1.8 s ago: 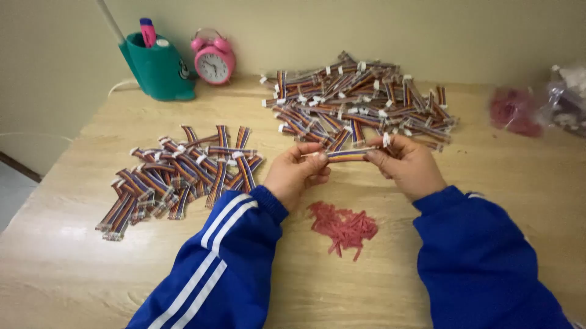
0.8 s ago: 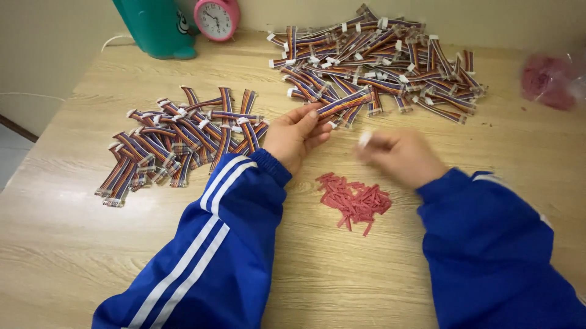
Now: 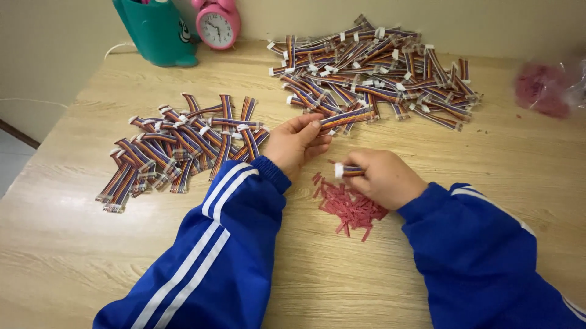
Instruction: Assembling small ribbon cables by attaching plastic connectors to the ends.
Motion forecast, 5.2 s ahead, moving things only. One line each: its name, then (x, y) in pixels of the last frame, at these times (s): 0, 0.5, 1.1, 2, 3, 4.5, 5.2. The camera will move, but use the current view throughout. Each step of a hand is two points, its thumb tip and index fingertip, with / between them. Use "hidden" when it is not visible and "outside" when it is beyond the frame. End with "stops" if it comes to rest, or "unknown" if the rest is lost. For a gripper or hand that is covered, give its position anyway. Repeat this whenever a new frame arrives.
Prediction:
rainbow ribbon cable with white connector: (345, 119) (350, 126) (351, 136) (360, 149) (363, 155) (366, 154) (362, 151)
rainbow ribbon cable with white connector: (352, 171) (381, 140) (391, 127) (370, 145) (375, 148) (377, 145) (370, 145)
small red plastic strip: (332, 163) (355, 146) (350, 139) hidden hidden hidden hidden
left hand: (318, 123)/(320, 118) (324, 128)/(326, 122) (336, 132)/(336, 120) (350, 141)/(350, 142) (350, 148)/(348, 131) (351, 143)/(341, 136) (347, 138)/(343, 130)
right hand: (346, 180)/(342, 170) (360, 148)/(356, 140) (366, 138)/(367, 130) (352, 150)/(351, 137) (357, 158)/(361, 141) (354, 154)/(359, 143) (351, 153)/(355, 132)

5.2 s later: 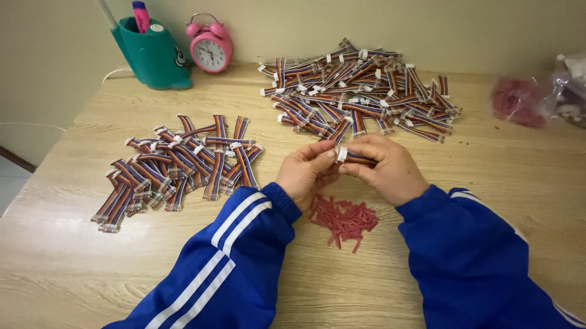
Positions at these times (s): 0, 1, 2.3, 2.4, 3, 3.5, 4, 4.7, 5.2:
rainbow ribbon cable with white connector: (350, 164) (354, 164) (316, 137) (294, 140) hidden hidden (235, 143) stops
rainbow ribbon cable with white connector: (357, 159) (361, 164) (377, 141) (391, 140) (342, 146) (377, 141) (389, 142) (344, 173) (333, 178)
rainbow ribbon cable with white connector: hidden hidden hidden hidden hidden (353, 125) (343, 137) (328, 122) (331, 128)
left hand: (336, 153)/(332, 145) (335, 156)/(339, 147) (294, 131)/(299, 122) (267, 124)/(274, 116) (248, 125)/(247, 127) (255, 146)/(265, 137) (304, 127)/(303, 116) (300, 130)/(301, 125) (305, 134)/(306, 129)
right hand: (339, 167)/(342, 148) (351, 160)/(355, 164) (373, 142)/(374, 138) (372, 148)/(382, 131) (343, 151)/(329, 135) (350, 146)/(353, 130) (361, 144)/(364, 135) (326, 178)/(330, 172) (331, 186)/(330, 173)

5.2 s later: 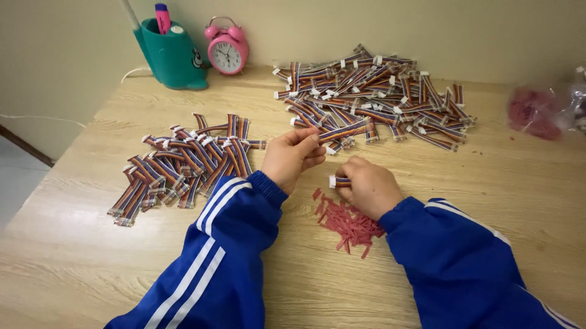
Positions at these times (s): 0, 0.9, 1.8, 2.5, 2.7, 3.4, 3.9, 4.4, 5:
rainbow ribbon cable with white connector: (343, 182) (380, 149) (365, 164) (371, 165) (371, 164) (362, 163) (368, 164) (367, 168) (365, 169)
rainbow ribbon cable with white connector: (342, 132) (346, 146) (356, 168) (355, 164) (354, 163) (355, 167) stops
small red plastic strip: hidden (352, 156) hidden (348, 162) (347, 161) (343, 162) (341, 162) hidden hidden
left hand: (317, 137)/(317, 132) (325, 146)/(327, 141) (342, 158)/(337, 137) (344, 157)/(334, 141) (344, 158)/(337, 143) (337, 152)/(337, 144) (339, 155)/(341, 149) (341, 158)/(343, 152) (342, 159)/(344, 153)
right hand: (341, 189)/(340, 177) (360, 148)/(355, 148) (349, 167)/(344, 151) (349, 171)/(348, 151) (350, 170)/(346, 152) (347, 170)/(343, 146) (359, 160)/(364, 166) (359, 165)/(361, 171) (355, 166)/(358, 171)

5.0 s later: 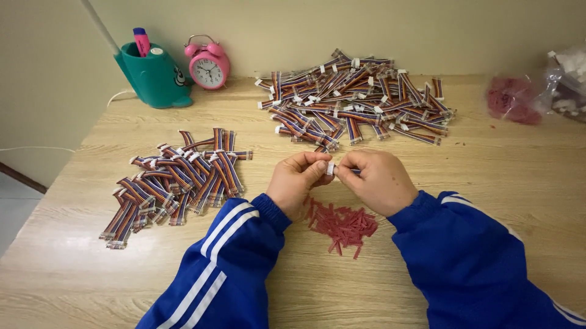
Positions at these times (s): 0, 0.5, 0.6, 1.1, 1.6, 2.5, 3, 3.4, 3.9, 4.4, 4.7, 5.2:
rainbow ribbon cable with white connector: (348, 170) (351, 165) (350, 166) (349, 169) (376, 136) (373, 141) (380, 139) (373, 142) (378, 140) (386, 157) (380, 163) (380, 164)
rainbow ribbon cable with white connector: (340, 170) (342, 165) (342, 166) (341, 168) (320, 153) (338, 157) (340, 152) (335, 151) (335, 148) (230, 170) hidden hidden
left hand: (327, 162)/(329, 156) (324, 157)/(327, 152) (324, 158)/(326, 152) (327, 163)/(329, 156) (295, 143)/(298, 137) (327, 159)/(322, 153) (317, 150)/(321, 150) (311, 148)/(314, 148) (312, 146)/(316, 145) (225, 120)/(231, 119) (211, 135)/(204, 136) (305, 143)/(298, 118)
right hand: (338, 168)/(342, 173) (343, 163)/(345, 167) (342, 165)/(345, 169) (340, 168)/(342, 173) (375, 140)/(374, 143) (355, 142)/(362, 151) (359, 137)/(366, 150) (351, 138)/(353, 148) (359, 136)/(360, 144) (372, 129)/(368, 158) (360, 141)/(360, 168) (361, 143)/(352, 161)

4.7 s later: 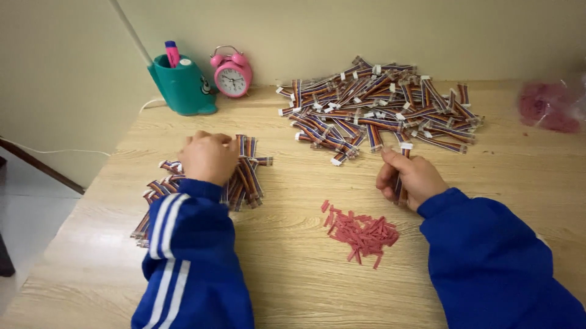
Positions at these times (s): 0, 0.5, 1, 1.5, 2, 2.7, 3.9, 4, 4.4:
rainbow ribbon cable with white connector: (401, 171) (401, 171) (401, 171) (394, 170) (403, 173) (410, 164) (402, 163) (406, 161) (359, 172)
rainbow ribbon cable with white connector: hidden (330, 138) (326, 131) (352, 143) (357, 162) (366, 166) (368, 164) (368, 162) (315, 118)
left hand: (234, 140)/(227, 141) (324, 150)/(318, 124) (323, 132)/(320, 128) (375, 162)/(366, 164) (333, 151)/(335, 144) (350, 169)/(348, 155) (356, 170)/(350, 161) (355, 168)/(345, 158) (298, 133)/(293, 126)
right hand: (380, 148)/(380, 175) (381, 150)/(372, 168) (380, 145)/(374, 167) (378, 152)/(377, 171) (378, 168)/(381, 170) (381, 156)/(387, 159) (372, 164)/(384, 161) (374, 162)/(387, 150) (337, 181)/(338, 174)

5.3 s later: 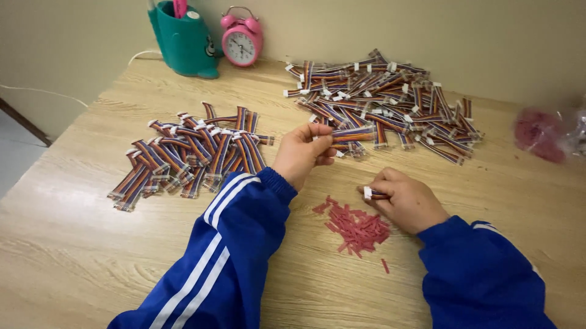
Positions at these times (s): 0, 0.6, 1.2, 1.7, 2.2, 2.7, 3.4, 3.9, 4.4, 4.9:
rainbow ribbon cable with white connector: (378, 195) (367, 191) (377, 176) (397, 166) (404, 167) (380, 174) (395, 171) (388, 173) (396, 172) (396, 173)
rainbow ribbon cable with white connector: (349, 135) (354, 152) (358, 157) (368, 162) (368, 170) (371, 179) (380, 173) (380, 180) (383, 174) (380, 175)
left hand: (330, 139)/(328, 132) (335, 159)/(343, 146) (334, 161)/(343, 148) (351, 164)/(359, 153) (356, 166)/(357, 150) (361, 167)/(357, 150) (365, 157)/(363, 159) (365, 161)/(363, 160) (369, 162)/(360, 149) (364, 161)/(358, 151)
right hand: (364, 200)/(362, 193) (368, 197)/(361, 187) (366, 184)/(370, 174) (379, 165)/(379, 171) (379, 168)/(380, 161) (369, 178)/(373, 150) (373, 173)/(376, 155) (368, 172)/(378, 164) (371, 172)/(374, 155) (371, 173)/(375, 154)

